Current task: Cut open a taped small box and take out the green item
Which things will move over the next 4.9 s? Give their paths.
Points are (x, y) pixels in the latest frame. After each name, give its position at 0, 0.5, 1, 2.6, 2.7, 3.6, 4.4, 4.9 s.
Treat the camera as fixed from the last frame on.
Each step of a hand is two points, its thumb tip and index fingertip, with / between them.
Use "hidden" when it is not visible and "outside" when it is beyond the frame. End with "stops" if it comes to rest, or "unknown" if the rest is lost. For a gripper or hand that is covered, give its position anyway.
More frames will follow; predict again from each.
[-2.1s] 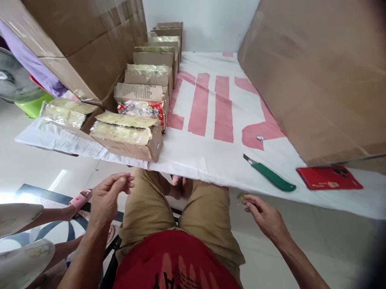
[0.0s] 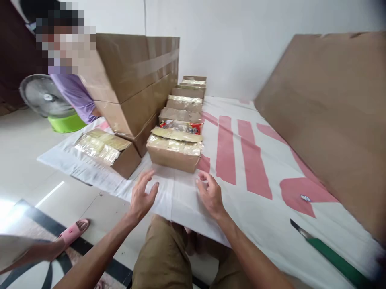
small cardboard box with yellow tape: (108, 152) (102, 153) (140, 194) (265, 221) (265, 220) (256, 215) (258, 216) (252, 213)
green utility knife: (333, 259) (333, 259) (333, 259) outside (353, 247) (263, 203) (264, 206) (277, 212)
left hand: (154, 181)/(150, 170) (79, 144)/(78, 147) unknown
right hand: (194, 178)/(195, 171) (119, 179)/(125, 158) (171, 230)/(174, 204) outside/(361, 252) (367, 260)/(330, 231) (269, 207)/(268, 204) (292, 209)/(273, 209) (301, 220)/(297, 218)

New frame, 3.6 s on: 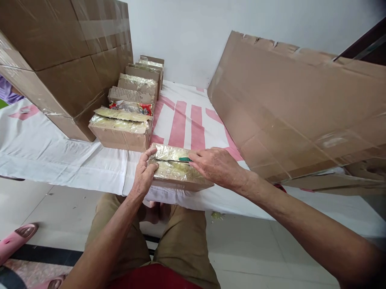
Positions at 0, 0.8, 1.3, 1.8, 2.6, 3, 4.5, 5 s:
small cardboard box with yellow tape: (179, 167) (180, 168) (176, 167) (179, 168) (181, 174) (179, 176) (182, 171) (185, 170)
green utility knife: (188, 160) (188, 161) (199, 165) (210, 177) (227, 195) stops
green and white carton: hidden hidden hidden hidden (182, 176) (182, 176) (172, 173) (199, 163)
left hand: (156, 164)/(155, 150) (156, 165)/(156, 152) (156, 166)/(154, 153) (156, 164)/(152, 149) (157, 178)/(148, 179) (157, 182)/(148, 183) (163, 184)/(164, 177) (165, 182)/(161, 164)
right hand: (191, 162)/(193, 160) (203, 160)/(195, 163) (209, 167)/(210, 167) unknown

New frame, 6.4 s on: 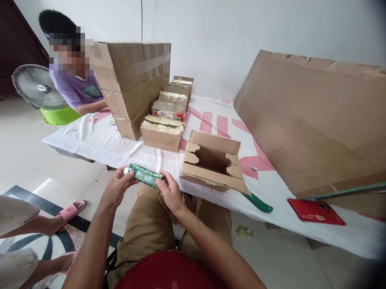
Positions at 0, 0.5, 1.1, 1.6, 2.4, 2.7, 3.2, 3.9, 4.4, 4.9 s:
small cardboard box with yellow tape: (213, 163) (213, 163) (213, 163) (213, 163) (213, 163) (213, 163) (214, 163) (219, 162) (219, 167) (193, 161)
green and white carton: (145, 175) (157, 152) (160, 150) (160, 148) (156, 148) stops
left hand: (136, 170)/(132, 167) (153, 147)/(147, 148) (157, 149)/(151, 145) (158, 149)/(153, 144) (154, 151)/(146, 142) (173, 173)/(170, 159) (194, 174)/(184, 154) (196, 164)/(187, 155) (194, 164)/(187, 159) unknown
right hand: (157, 179)/(157, 172) (166, 154)/(166, 151) (168, 159)/(172, 150) (168, 158)/(171, 149) (163, 172)/(163, 161) (192, 220)/(184, 220) (235, 191)/(246, 173) (252, 165)/(251, 146) (242, 189)/(242, 161) (208, 182)/(218, 155)

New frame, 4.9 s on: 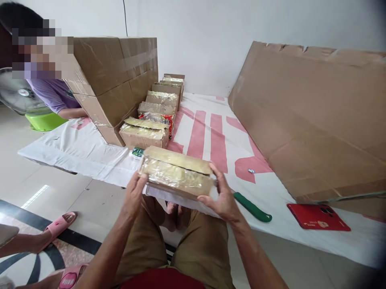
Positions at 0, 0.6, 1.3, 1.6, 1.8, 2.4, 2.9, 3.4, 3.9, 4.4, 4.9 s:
small cardboard box with yellow tape: (177, 173) (125, 161) (128, 161) (129, 159) (129, 157) (135, 145) (133, 148) stops
green utility knife: (250, 206) (250, 206) (250, 206) (250, 206) (250, 206) (250, 206) (250, 206) (243, 201) (259, 197) (254, 196) (254, 196)
right hand: (196, 195)/(208, 163) (141, 178)/(157, 150) (144, 185)/(158, 160) (143, 182)/(157, 159) (145, 179)/(157, 158) (149, 164)/(159, 147) (178, 189)/(177, 180) (246, 208)/(244, 200) (234, 195)/(235, 187) (187, 207)/(185, 198) (166, 201)/(161, 196)

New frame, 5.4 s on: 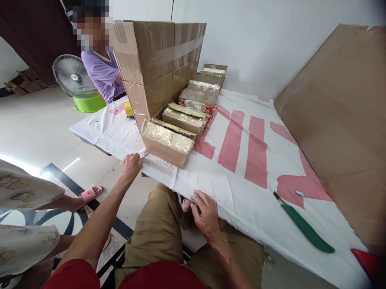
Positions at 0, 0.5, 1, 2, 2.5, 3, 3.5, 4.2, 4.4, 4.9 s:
small white and blue sticker: hidden hidden (139, 158) (201, 213) (281, 229) (313, 202) (302, 199) (303, 200) (307, 201) (305, 198)
left hand: (139, 160)/(140, 160) (135, 158)/(137, 159) (137, 160)/(138, 159) (202, 213)/(198, 215) (220, 211)/(213, 208) (236, 212)/(230, 210) (234, 212)/(230, 211) (236, 212)/(233, 212) (235, 212)/(233, 211) (230, 208)/(235, 208)
right hand: (195, 202)/(189, 198) (195, 203)/(190, 198) (195, 203)/(190, 198) (204, 212)/(202, 214) (286, 230)/(279, 229) (314, 197)/(312, 199) (300, 196)/(303, 198) (313, 205)/(301, 199) (316, 205)/(302, 199) (295, 225)/(285, 216)

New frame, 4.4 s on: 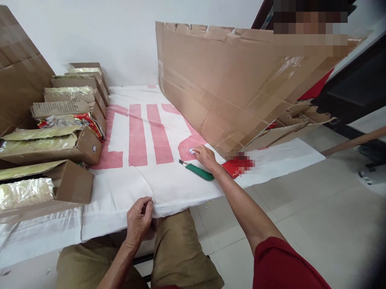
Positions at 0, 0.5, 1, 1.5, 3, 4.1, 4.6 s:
small cardboard box with yellow tape: (42, 189) (42, 189) (42, 189) (42, 189) (32, 196) (24, 194) (23, 197)
left hand: (150, 202)/(151, 201) (148, 200)/(152, 196) (140, 203)/(144, 200) (7, 231)/outside (17, 221)/outside (28, 216)/outside (30, 215)/outside
right hand: (196, 151)/(191, 151) (186, 177)/(182, 174) (163, 196)/(158, 191) (118, 203)/(111, 194) (75, 212)/(77, 189) (90, 218)/(84, 196) (88, 220)/(84, 198)

